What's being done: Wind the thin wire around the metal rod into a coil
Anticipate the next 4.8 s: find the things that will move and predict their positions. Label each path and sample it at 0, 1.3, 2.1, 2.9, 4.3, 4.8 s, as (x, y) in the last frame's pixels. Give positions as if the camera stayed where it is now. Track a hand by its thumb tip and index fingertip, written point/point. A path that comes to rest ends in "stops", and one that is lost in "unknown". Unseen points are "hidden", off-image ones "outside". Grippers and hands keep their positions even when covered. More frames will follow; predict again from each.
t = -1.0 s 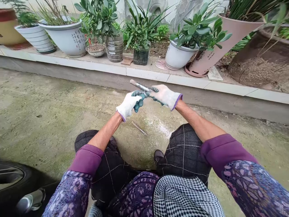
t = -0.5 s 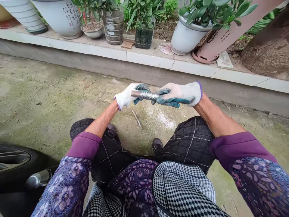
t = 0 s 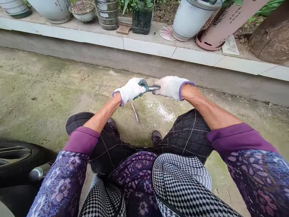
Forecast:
rod with silver wire coil: (151, 89) (152, 94) (142, 69) (134, 76) (124, 76) (140, 100)
short stick wrapped with wire: (135, 113) (135, 112) (133, 113) (138, 114) (147, 119) (151, 118)
thin silver wire: (150, 89) (149, 94) (138, 63) (136, 56) (131, 69) (149, 95)
left hand: (146, 91)/(148, 91) (144, 93)/(145, 95) (142, 75)/(145, 71) (143, 66)/(144, 69) (132, 85)/(130, 83) (140, 101)/(141, 101)
right hand: (155, 93)/(158, 93) (153, 96)/(156, 94) (138, 74)/(142, 78) (132, 83)/(138, 83) (147, 92)/(145, 96) (155, 84)/(153, 88)

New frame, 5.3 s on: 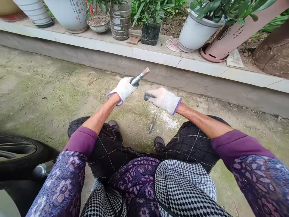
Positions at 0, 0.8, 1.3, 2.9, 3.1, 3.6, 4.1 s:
rod with silver wire coil: (144, 103) (143, 100) (138, 97) (142, 93) (137, 90) (144, 100) (137, 85)
thin silver wire: (141, 84) (151, 100) (145, 96) (149, 91) (143, 89) (154, 97) (143, 83)
right hand: (148, 99)/(147, 102) (155, 97)/(154, 98) (154, 99)/(154, 100) (153, 96)/(152, 98) (149, 102)/(150, 105) (160, 89)/(159, 91) (152, 94)/(149, 97)

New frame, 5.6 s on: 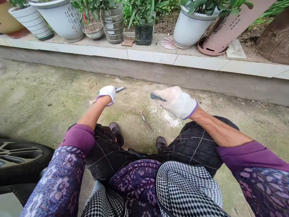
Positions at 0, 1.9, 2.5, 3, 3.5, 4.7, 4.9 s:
rod with silver wire coil: (115, 91) (134, 91) (119, 85) (83, 75) (115, 81) (138, 90) (135, 87)
short stick wrapped with wire: (146, 122) hidden (147, 124) (159, 112) (167, 108) (166, 110) (164, 112)
thin silver wire: (121, 89) hidden (120, 70) (71, 58) (114, 64) (141, 88) (138, 85)
left hand: (117, 93)/(115, 95) (139, 98)/(139, 93) (126, 78)/(127, 73) (78, 58)/(82, 59) (123, 72)/(121, 70) (141, 95)/(140, 98) (139, 91)/(139, 93)

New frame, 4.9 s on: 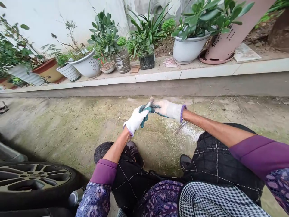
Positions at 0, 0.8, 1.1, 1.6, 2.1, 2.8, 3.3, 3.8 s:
rod with silver wire coil: (147, 107) (156, 120) (152, 115) (147, 118) (151, 115) (153, 122) (147, 113) (152, 122)
short stick wrapped with wire: (180, 128) (175, 130) (175, 130) (176, 130) (176, 130) (176, 130) (171, 131) (160, 138)
thin silver wire: (149, 105) (161, 118) (155, 112) (153, 117) (155, 118) (158, 120) (151, 110) (156, 122)
left hand: (151, 111)/(151, 112) (159, 126)/(160, 120) (159, 120)/(157, 110) (148, 121)/(150, 117) (159, 117)/(155, 116) (157, 127)/(156, 122) (151, 115)/(149, 113) (152, 124)/(154, 123)
right hand: (153, 111)/(155, 114) (158, 113)/(159, 115) (156, 110)/(161, 112) (156, 113)/(158, 116) unknown

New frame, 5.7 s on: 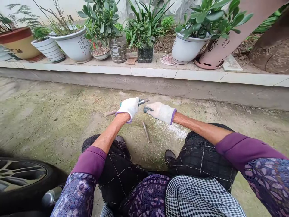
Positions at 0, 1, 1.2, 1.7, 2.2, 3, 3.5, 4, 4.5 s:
rod with silver wire coil: (135, 104) (139, 101) (137, 99) (135, 108) (141, 106) (144, 107) (137, 107) (143, 102) (140, 97)
short stick wrapped with wire: hidden (144, 134) (139, 133) (141, 136) (152, 135) (150, 128) (149, 128) (149, 132) (151, 126)
thin silver wire: hidden (141, 98) (140, 95) (141, 105) (146, 104) (149, 105) (145, 105) (146, 100) (142, 95)
left hand: (136, 104)/(137, 104) (146, 105)/(148, 102) (145, 103)/(148, 101) (139, 110)/(140, 110) (144, 110)/(145, 110) (147, 109)/(147, 108) (139, 107)/(141, 107) (148, 107)/(148, 106) (146, 102)/(145, 96)

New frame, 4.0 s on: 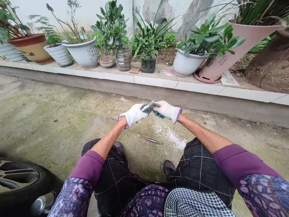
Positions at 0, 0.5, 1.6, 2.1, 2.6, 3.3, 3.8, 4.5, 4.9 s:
rod with silver wire coil: (144, 109) (142, 104) (134, 113) (143, 107) (144, 115) (134, 113) (140, 109) (141, 108) (138, 117)
short stick wrapped with wire: (149, 139) (151, 133) (152, 137) (148, 136) (151, 136) (151, 133) (154, 136) (151, 136) (152, 133)
thin silver wire: (147, 107) (144, 103) (143, 112) (146, 105) (149, 109) (143, 110) (145, 107) (146, 106) (151, 114)
left hand: (149, 114)/(149, 113) (148, 109)/(147, 103) (138, 112)/(139, 112) (146, 109)/(146, 103) (152, 118)/(151, 105) (137, 111)/(137, 111) (144, 110)/(143, 110) (144, 110)/(144, 109) (142, 117)/(143, 117)
right hand: (153, 109)/(152, 111) (153, 111)/(152, 114) (152, 117)/(151, 118) (150, 110)/(151, 112) (150, 106)/(157, 110) (153, 114)/(152, 116) (150, 112)/(149, 115) (153, 111)/(151, 114) (156, 107)/(154, 109)

